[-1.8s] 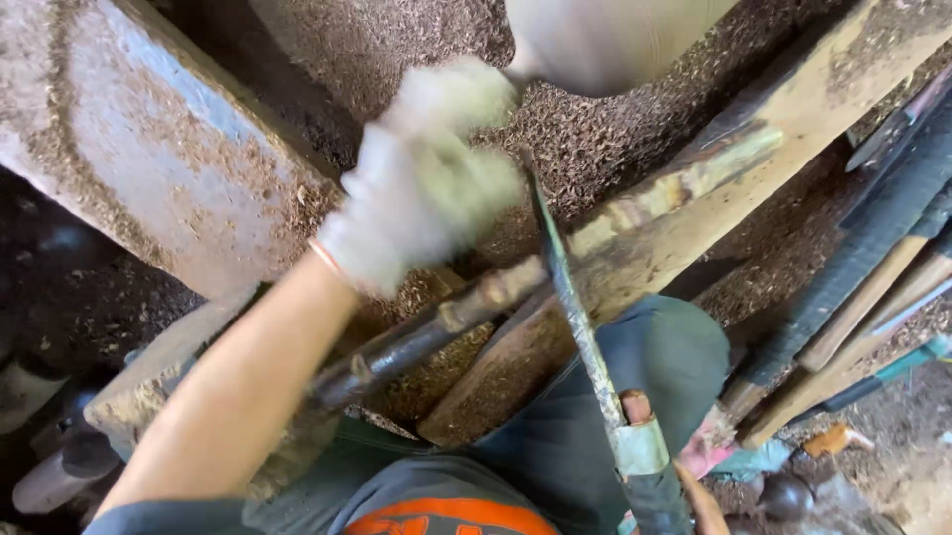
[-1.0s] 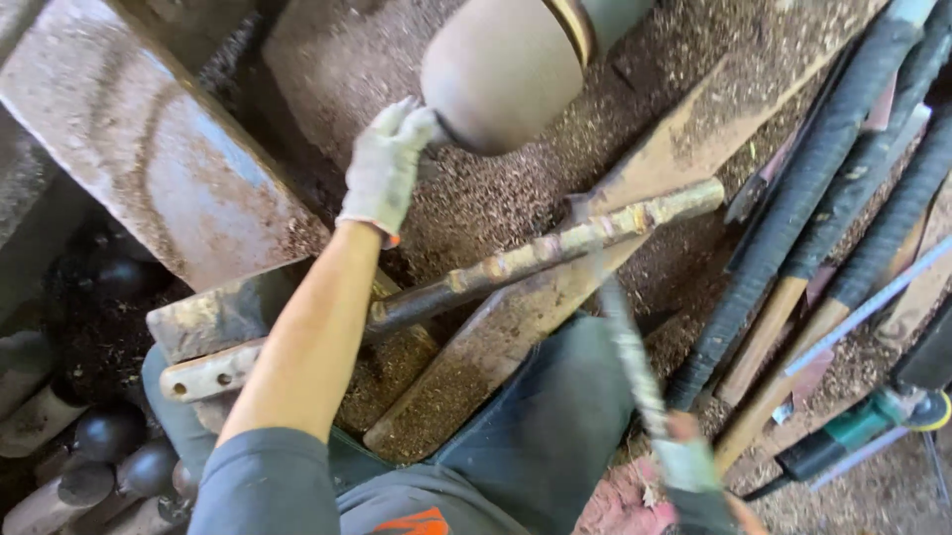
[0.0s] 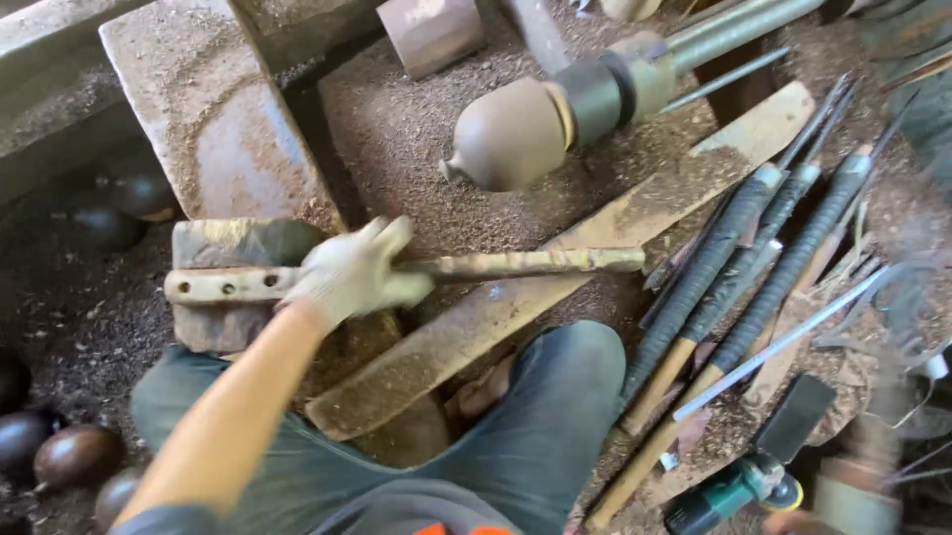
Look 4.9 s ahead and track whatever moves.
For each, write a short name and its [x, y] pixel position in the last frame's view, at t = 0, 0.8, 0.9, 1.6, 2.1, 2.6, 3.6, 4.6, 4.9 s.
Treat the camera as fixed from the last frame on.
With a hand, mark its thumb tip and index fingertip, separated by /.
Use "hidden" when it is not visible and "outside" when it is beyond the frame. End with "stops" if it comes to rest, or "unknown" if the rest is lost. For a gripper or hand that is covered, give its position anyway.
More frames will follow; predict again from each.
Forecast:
long turning chisel with black-wrapped handle: [870, 453] [620, 345] [616, 334] [587, 327] [545, 329] [559, 331] [575, 333] [602, 313] [616, 302]
left hand: [418, 290]/[392, 239] [529, 266]/[549, 220] [531, 261]/[550, 212] [522, 254]/[520, 247] [519, 233]/[511, 226] [524, 235]/[523, 229] [519, 262]/[514, 252] [529, 255]/[524, 248] [537, 254]/[527, 247]
right hand: [735, 510]/[703, 454] [643, 422]/[633, 350] [642, 403]/[633, 328] [616, 396]/[593, 322] [549, 393]/[541, 323] [563, 398]/[558, 336] [593, 406]/[582, 347] [642, 384]/[616, 321] [668, 375]/[634, 314]

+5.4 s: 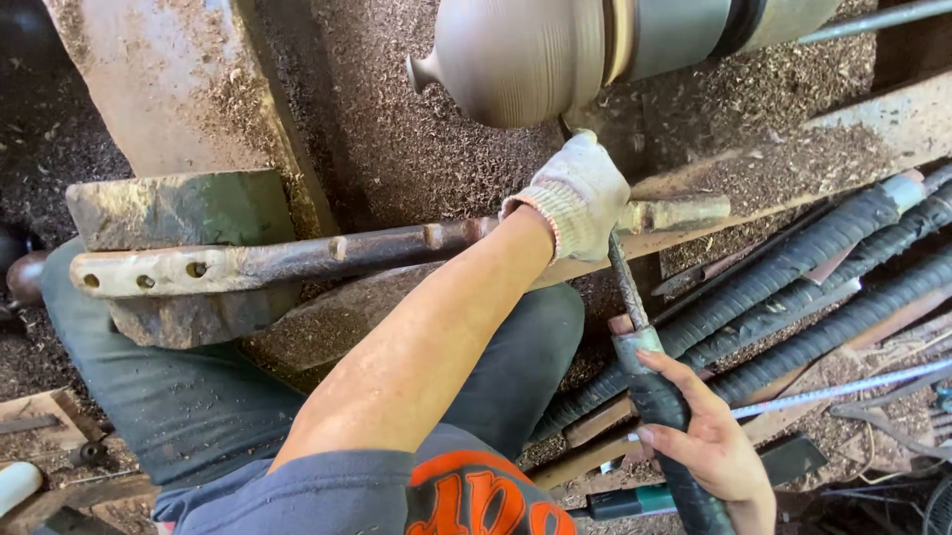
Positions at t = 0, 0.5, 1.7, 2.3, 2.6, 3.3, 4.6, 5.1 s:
long turning chisel with black-wrapped handle: [637, 345] [607, 351] [584, 330] [630, 451] outside [692, 436] [619, 374] [643, 366]
notched metal tool rest bar with three holes: [405, 242] [405, 242] [405, 242] [417, 248] [399, 209] [450, 309] [402, 256] [402, 256]
left hand: [588, 241]/[581, 217] [569, 240]/[575, 222] [562, 226]/[561, 205] [565, 262]/[607, 204] [396, 239]/[414, 212] [486, 309]/[470, 236] [585, 252]/[584, 231] [586, 246]/[578, 221]
right hand: [643, 438]/[642, 361] [601, 441]/[612, 366] [569, 416]/[577, 348] outside/[660, 454] outside [710, 530]/[709, 422] [613, 472]/[629, 360] [655, 469]/[660, 360]

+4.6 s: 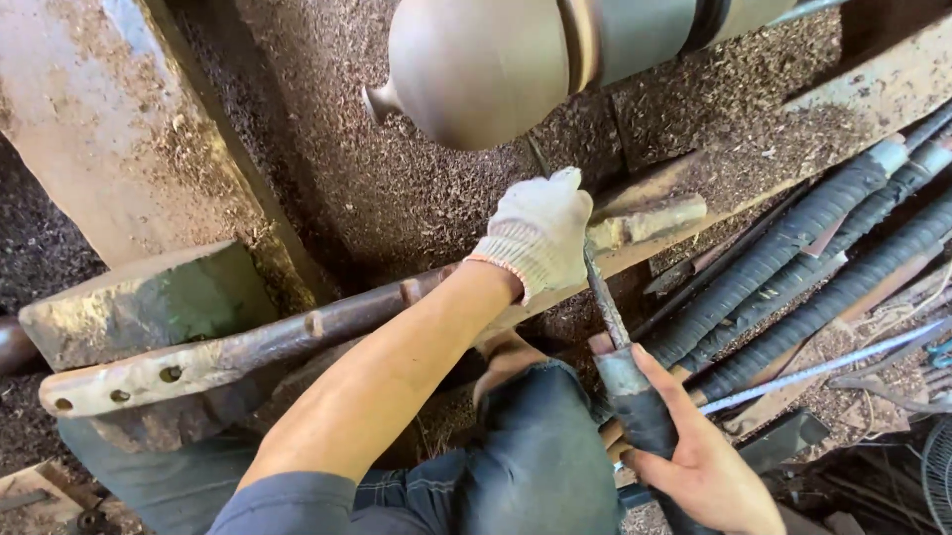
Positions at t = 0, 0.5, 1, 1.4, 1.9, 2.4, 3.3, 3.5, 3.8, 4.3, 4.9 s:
long turning chisel with black-wrapped handle: [620, 366] [643, 353] [644, 353] [625, 362] [609, 367] [654, 344] [629, 353] [652, 364] [687, 337] [671, 348] [648, 353]
left hand: [569, 251]/[565, 230] [569, 246]/[557, 222] [572, 247]/[559, 221] [567, 252]/[558, 229] [568, 257]/[561, 229] [572, 242]/[562, 219] [586, 245]/[590, 185] [568, 241]/[583, 196] [573, 213]/[576, 194] [573, 220]/[573, 201] [574, 224]/[576, 200]
right hand: [627, 460]/[629, 348] [669, 448]/[660, 342] [672, 446]/[659, 339] [638, 453]/[637, 352] [616, 458]/[621, 362] [687, 437]/[669, 334] [642, 439]/[657, 342] [679, 451]/[678, 356] [738, 449]/[724, 338] [710, 456]/[692, 347] [671, 458]/[662, 363]

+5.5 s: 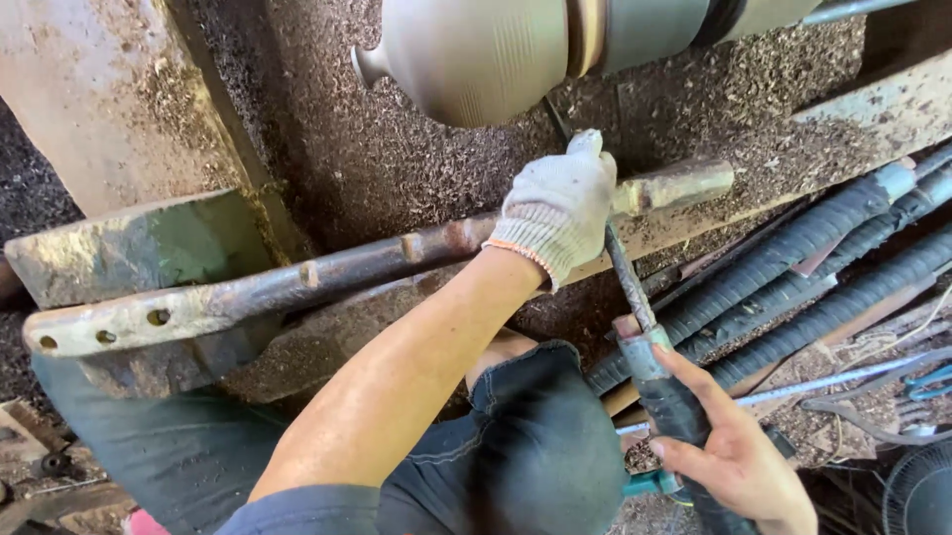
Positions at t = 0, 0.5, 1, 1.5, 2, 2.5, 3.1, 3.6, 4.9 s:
long turning chisel with black-wrapped handle: [647, 349] [665, 342] [649, 345] [636, 347] [655, 343] [704, 316] [670, 334] [658, 338] [627, 392]
notched metal tool rest bar with three holes: [385, 257] [385, 257] [385, 257] [385, 257] [385, 257] [385, 257] [385, 257] [385, 257] [390, 226]
left hand: [590, 193]/[588, 172] [587, 216]/[585, 197] [580, 218]/[583, 192] [583, 223]/[584, 190] [587, 223]/[580, 193] [607, 211]/[592, 191] [596, 219]/[593, 201] [595, 222]/[591, 199] [538, 217]/[562, 155]
right hand: [654, 452]/[656, 356] [690, 456]/[680, 356] [658, 452]/[654, 355] [640, 447]/[645, 359] [667, 447]/[665, 355] [749, 426]/[722, 332] [690, 443]/[678, 349] [671, 446]/[667, 354] [622, 488]/[657, 400]

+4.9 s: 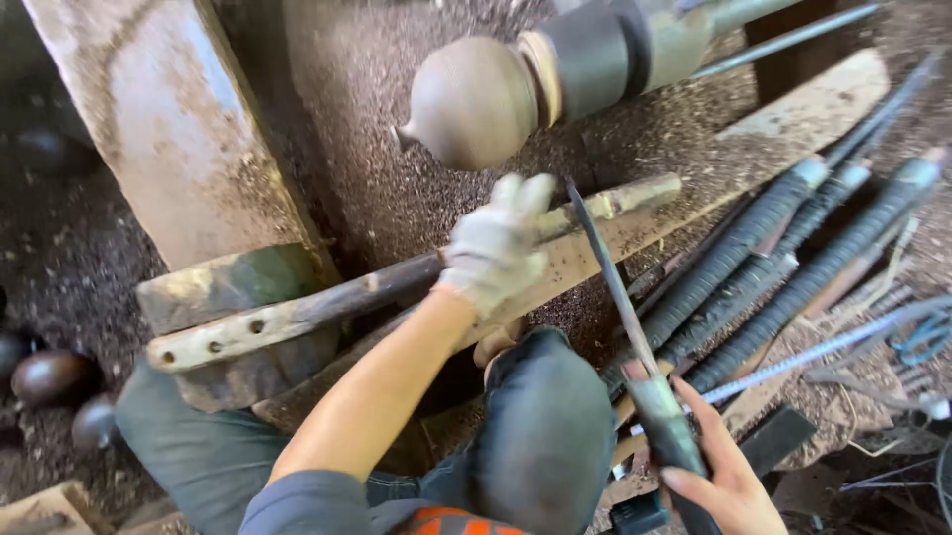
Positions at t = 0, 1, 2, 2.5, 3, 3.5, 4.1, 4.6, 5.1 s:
long turning chisel with black-wrapped handle: [652, 392] [678, 389] [665, 341] [647, 332] [669, 322] [654, 329] [642, 332] [669, 311] [671, 306]
left hand: [532, 246]/[539, 195] [529, 154]/[495, 65] [576, 245]/[581, 220] [578, 242]/[572, 227] [593, 245]/[573, 224] [584, 240]/[575, 222] [585, 243]/[578, 223] [589, 236]/[577, 215] [590, 233]/[578, 217]
right hand: [666, 483]/[681, 396] [709, 458]/[691, 382] [693, 431]/[685, 341] [663, 402]/[653, 309] [703, 399]/[675, 298] [678, 404]/[665, 313] [658, 405]/[656, 316] [704, 386]/[678, 294] [712, 383]/[683, 293]

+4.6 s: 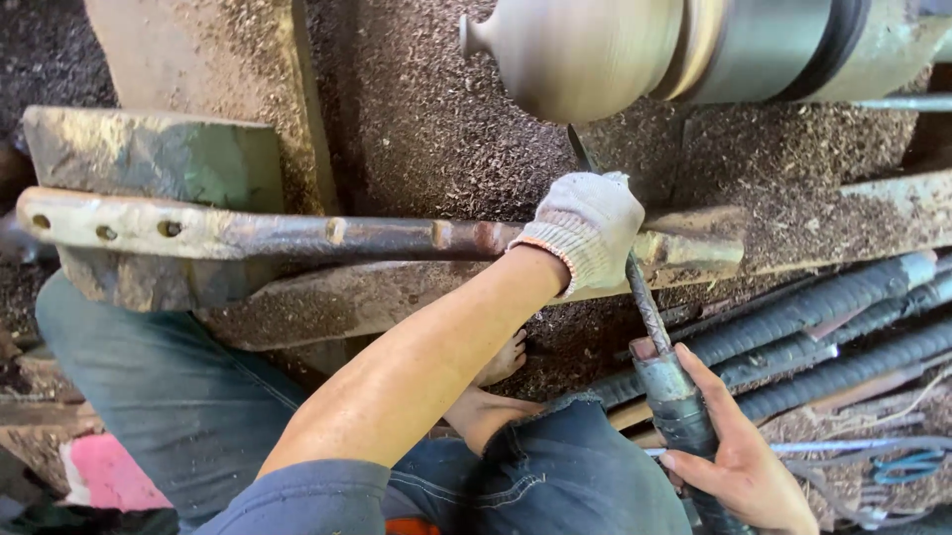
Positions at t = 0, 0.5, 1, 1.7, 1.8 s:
long turning chisel with black-wrapped handle: [663, 370] [668, 365] [641, 369] [729, 353] [745, 356]
left hand: [611, 255]/[608, 226] [615, 252]/[607, 229] [609, 250]/[613, 230] [625, 230]/[624, 204] [629, 237]/[628, 210]
right hand: [665, 460]/[680, 353] [674, 458]/[685, 353] [627, 454]/[656, 363] [762, 466]/[740, 343] [771, 462]/[743, 346]

